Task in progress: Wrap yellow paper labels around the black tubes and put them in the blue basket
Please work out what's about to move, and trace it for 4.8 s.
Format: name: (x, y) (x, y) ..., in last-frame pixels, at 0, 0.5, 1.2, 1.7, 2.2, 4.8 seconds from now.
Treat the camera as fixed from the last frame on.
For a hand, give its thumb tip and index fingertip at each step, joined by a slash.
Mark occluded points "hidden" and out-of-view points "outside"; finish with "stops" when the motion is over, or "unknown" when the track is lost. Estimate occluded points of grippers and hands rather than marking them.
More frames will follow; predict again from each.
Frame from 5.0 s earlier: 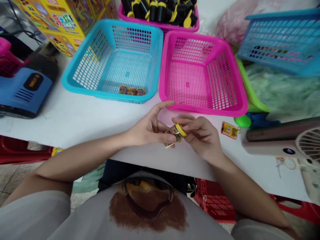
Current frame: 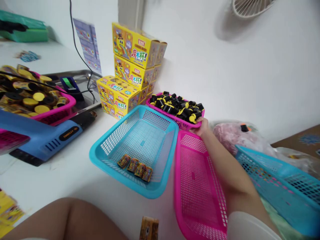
pink basket full of black tubes: (176, 112) (185, 112) (211, 111) (206, 148) (220, 208) hidden
empty pink basket: (200, 187) (200, 187) (200, 187) (200, 187) (200, 187) (182, 114)
right hand: (196, 122)/(192, 117) (205, 123)/(200, 117) (241, 132)/(233, 122) (250, 182)/(235, 161) outside/(242, 234) (196, 107)/(199, 107)

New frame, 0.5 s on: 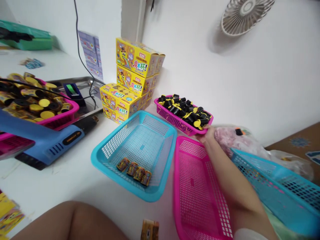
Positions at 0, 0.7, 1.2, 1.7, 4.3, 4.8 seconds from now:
pink basket full of black tubes: (183, 116) (207, 115) (201, 147) (211, 193) hidden outside
empty pink basket: (201, 188) (201, 188) (201, 188) (201, 188) (180, 118) (182, 124)
right hand: (202, 127)/(198, 121) (234, 135)/(227, 126) (242, 181)/(229, 162) outside/(237, 230) (193, 112)/(196, 111) outside

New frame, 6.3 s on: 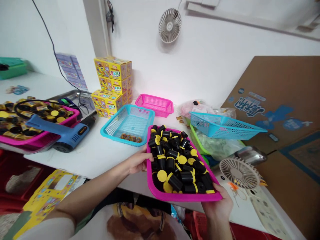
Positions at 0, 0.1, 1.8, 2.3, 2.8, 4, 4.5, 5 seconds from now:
pink basket full of black tubes: (178, 164) (179, 160) (173, 135) stops
black tube with yellow cap: hidden hidden hidden hidden (176, 121) (162, 163) (168, 159) (163, 159)
yellow printed label: hidden hidden (147, 166) (147, 166) (148, 167) (148, 167) (156, 161) (155, 162)
left hand: (152, 161)/(156, 147) (155, 158)/(158, 145) (128, 148)/(131, 145) (137, 165)/(142, 161) (144, 175)/(149, 178) (143, 169)/(150, 169) (156, 165)/(159, 149) (152, 165)/(157, 148)
right hand: (211, 182)/(208, 176) (210, 180)/(208, 173) (194, 148)/(198, 146) (184, 106)/(177, 114) (174, 124)/(175, 118) (159, 167)/(162, 163) (172, 163)/(169, 149) (166, 163)/(164, 151)

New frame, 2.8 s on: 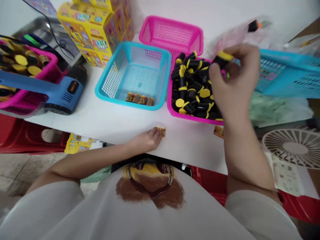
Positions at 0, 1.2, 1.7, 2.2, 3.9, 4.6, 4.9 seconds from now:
black tube with yellow cap: (221, 61) (183, 132) (190, 126) (183, 126) (171, 131) (168, 132) (168, 127)
yellow printed label: (161, 132) (162, 134) (172, 127) (172, 129) (169, 134) (167, 130) (166, 128)
left hand: (157, 140)/(163, 142) (157, 136)/(165, 136) (172, 132)/(177, 112) (167, 131)/(176, 112) (180, 141)/(179, 122) (177, 143)/(175, 126) (177, 136)/(173, 125)
right hand: (212, 70)/(217, 55) (177, 134)/(183, 132) (195, 131)/(194, 114) (187, 131)/(186, 117) (167, 140)/(171, 127) (169, 143)/(167, 133) (168, 138)/(173, 130)

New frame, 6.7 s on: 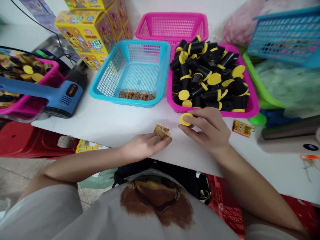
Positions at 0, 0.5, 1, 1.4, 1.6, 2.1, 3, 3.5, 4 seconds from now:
black tube with yellow cap: (187, 121) (190, 118) (187, 120) (195, 116) (196, 114) (192, 110) (187, 120) (174, 124) (174, 124)
yellow printed label: (162, 131) (163, 130) (162, 133) (170, 127) (176, 121) (174, 124) (174, 126) (168, 126) (173, 126)
left hand: (154, 143)/(169, 140) (159, 138)/(165, 140) (154, 147)/(165, 144) (173, 130)/(175, 129) (182, 127)/(179, 123) (179, 132)/(172, 120) (172, 130)/(178, 110) (178, 136)/(176, 107) (180, 133)/(172, 106)
right hand: (180, 125)/(182, 120) (182, 122)/(183, 117) (179, 125)/(180, 119) (187, 120)/(188, 112) (192, 120)/(195, 111) (195, 119)/(201, 108) (191, 119)/(193, 120) (178, 131)/(181, 128) (171, 136)/(173, 121)

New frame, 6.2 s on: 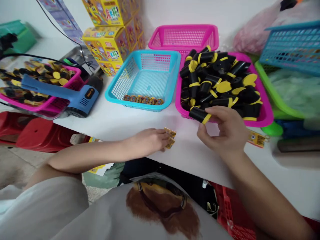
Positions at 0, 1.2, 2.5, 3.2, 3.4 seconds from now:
black tube with yellow cap: (200, 115) (203, 117) (183, 122) (178, 125) (181, 131)
right hand: (200, 123)/(203, 109) (206, 124)/(210, 108) (185, 129)/(183, 125) (180, 134)/(174, 123) (179, 138)/(177, 127)

